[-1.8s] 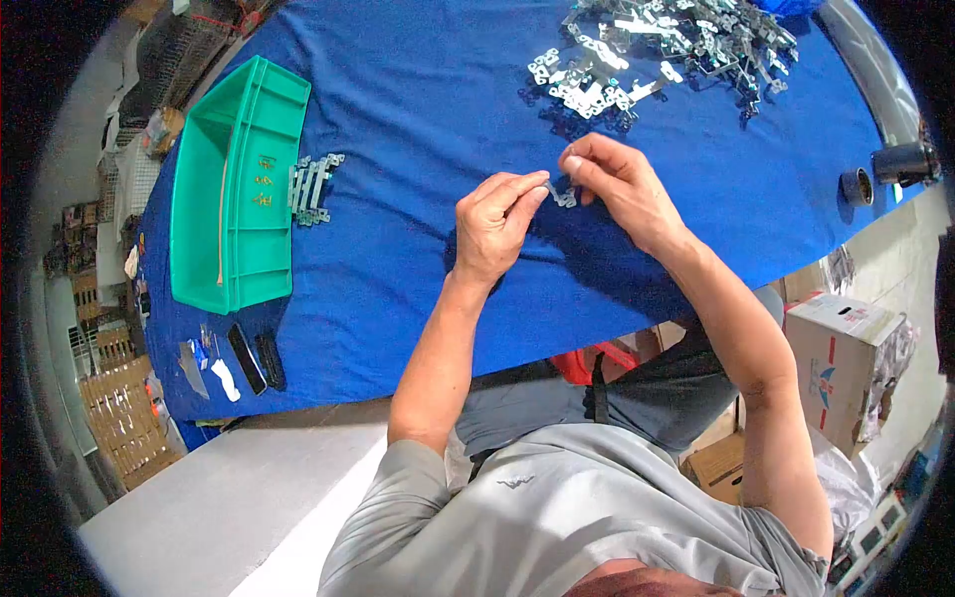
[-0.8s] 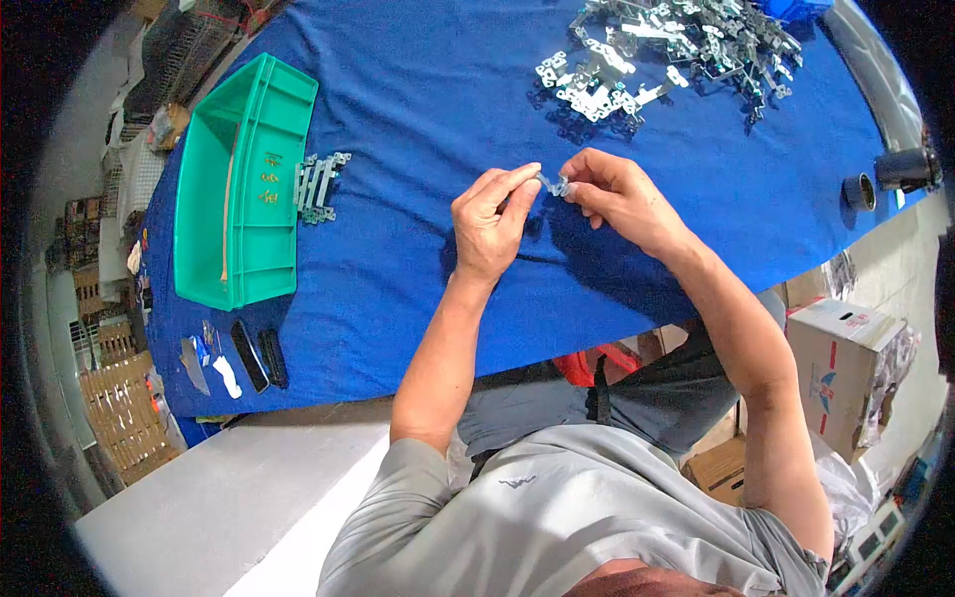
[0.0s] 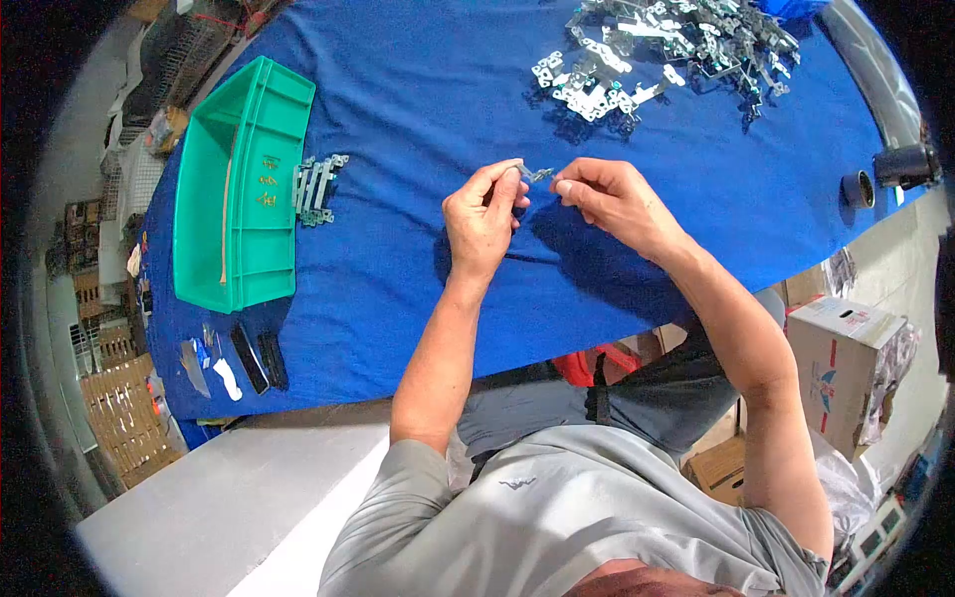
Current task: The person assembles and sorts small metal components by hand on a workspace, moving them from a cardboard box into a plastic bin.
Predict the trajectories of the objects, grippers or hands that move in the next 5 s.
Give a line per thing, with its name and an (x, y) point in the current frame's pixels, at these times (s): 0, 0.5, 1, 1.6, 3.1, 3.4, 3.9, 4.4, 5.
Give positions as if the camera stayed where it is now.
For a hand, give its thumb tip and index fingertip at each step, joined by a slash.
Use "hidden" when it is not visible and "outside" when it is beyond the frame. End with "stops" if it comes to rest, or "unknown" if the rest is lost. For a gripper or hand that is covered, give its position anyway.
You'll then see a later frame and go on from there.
bent silver metal bracket: (534, 175) (548, 185) (560, 196) (536, 175) (537, 174) (537, 174) (548, 185) (561, 194) (541, 178)
left hand: (514, 171)/(520, 162) (529, 181)/(530, 164) (543, 190)/(544, 176) (516, 173)/(524, 165) (515, 172)/(524, 162) (515, 171)/(523, 164) (529, 180)/(532, 163) (543, 192)/(544, 177) (522, 176)/(520, 162)
right hand: (559, 185)/(563, 201) (564, 190)/(566, 193) (566, 176)/(565, 187) (561, 185)/(561, 194) (565, 183)/(560, 187) (563, 190)/(560, 194) (567, 182)/(561, 185) (577, 158)/(573, 165) (559, 191)/(560, 198)

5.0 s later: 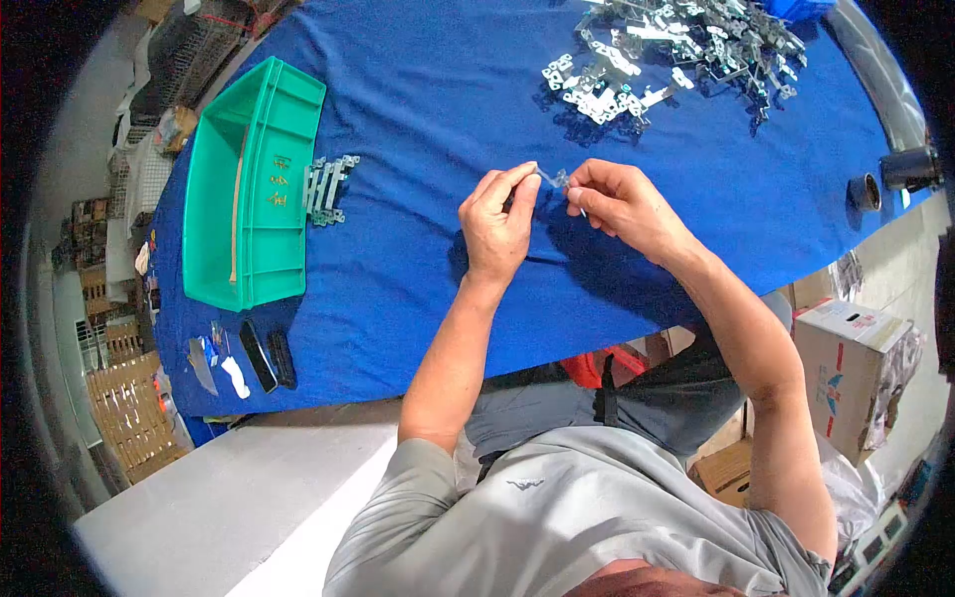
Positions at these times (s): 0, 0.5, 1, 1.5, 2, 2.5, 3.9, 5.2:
right hand: (569, 194)/(570, 200) (572, 191)/(572, 188) (571, 188)/(570, 198) (570, 190)/(572, 200) (572, 187)/(574, 181) (578, 175)/(579, 171) (573, 186)/(576, 180) (574, 188)/(578, 180)

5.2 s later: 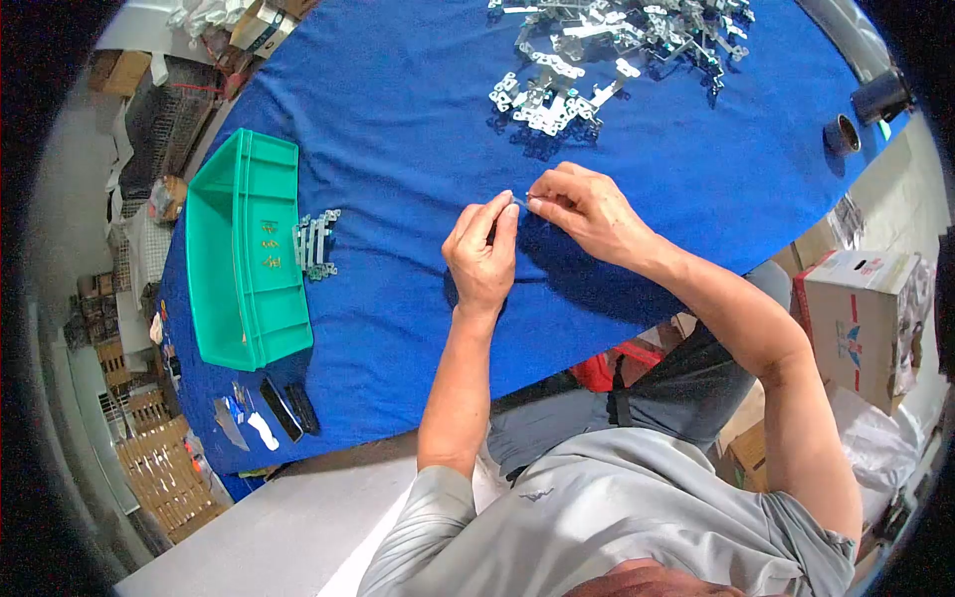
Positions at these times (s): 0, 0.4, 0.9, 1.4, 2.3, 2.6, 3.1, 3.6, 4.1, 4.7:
bent silver metal bracket: (521, 201) (509, 197) (514, 200) (514, 203) (527, 198) (476, 199) (332, 211) (346, 226) stops
left hand: (509, 207)/(508, 194) (490, 202)/(487, 191) (497, 205)/(495, 194) (503, 204)/(501, 192) (512, 208)/(509, 198) (464, 212)/(457, 202) (323, 218)/(315, 209) (332, 324)/(319, 316) (285, 400)/(271, 409) (283, 400)/(272, 408)
right hand: (536, 205)/(540, 196) (534, 202)/(537, 214) (538, 206)/(540, 202) (534, 207)/(538, 194) (553, 162)/(565, 172) (548, 176)/(558, 175) (547, 184)/(560, 184) (547, 183)/(560, 186) (553, 183)/(563, 177) (598, 62)/(601, 70)

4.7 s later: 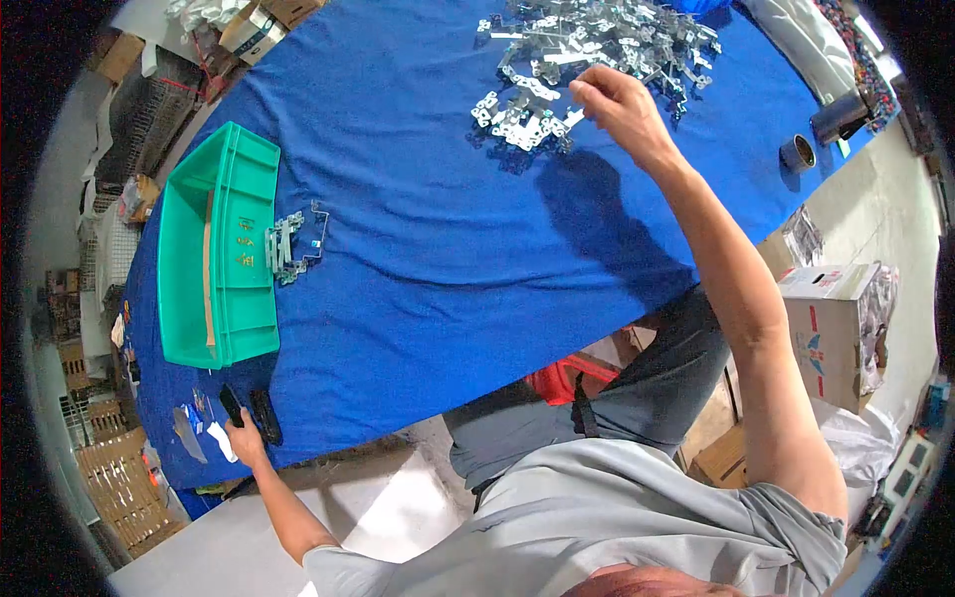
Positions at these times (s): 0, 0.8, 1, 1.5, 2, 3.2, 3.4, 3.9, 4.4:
bent silver metal bracket: (573, 118) (579, 115) (578, 115) (573, 126) (587, 123) (602, 125) (598, 128) (607, 137) (593, 130)
left hand: (244, 409)/(232, 418) (240, 408)/(220, 418) (237, 409)/(223, 425) (369, 306)/(351, 285) (534, 126)/(528, 94) (243, 401)/(229, 398) (239, 411)/(221, 421) (244, 412)/(228, 408) (276, 397)/(258, 388)
right hand: (574, 86)/(576, 94) (592, 99)/(599, 102) (586, 99)/(594, 98) (583, 121)/(587, 116) (604, 132)/(603, 119) (626, 117)/(624, 103) (618, 134)/(616, 116) (636, 144)/(640, 139) (606, 161)/(611, 153)

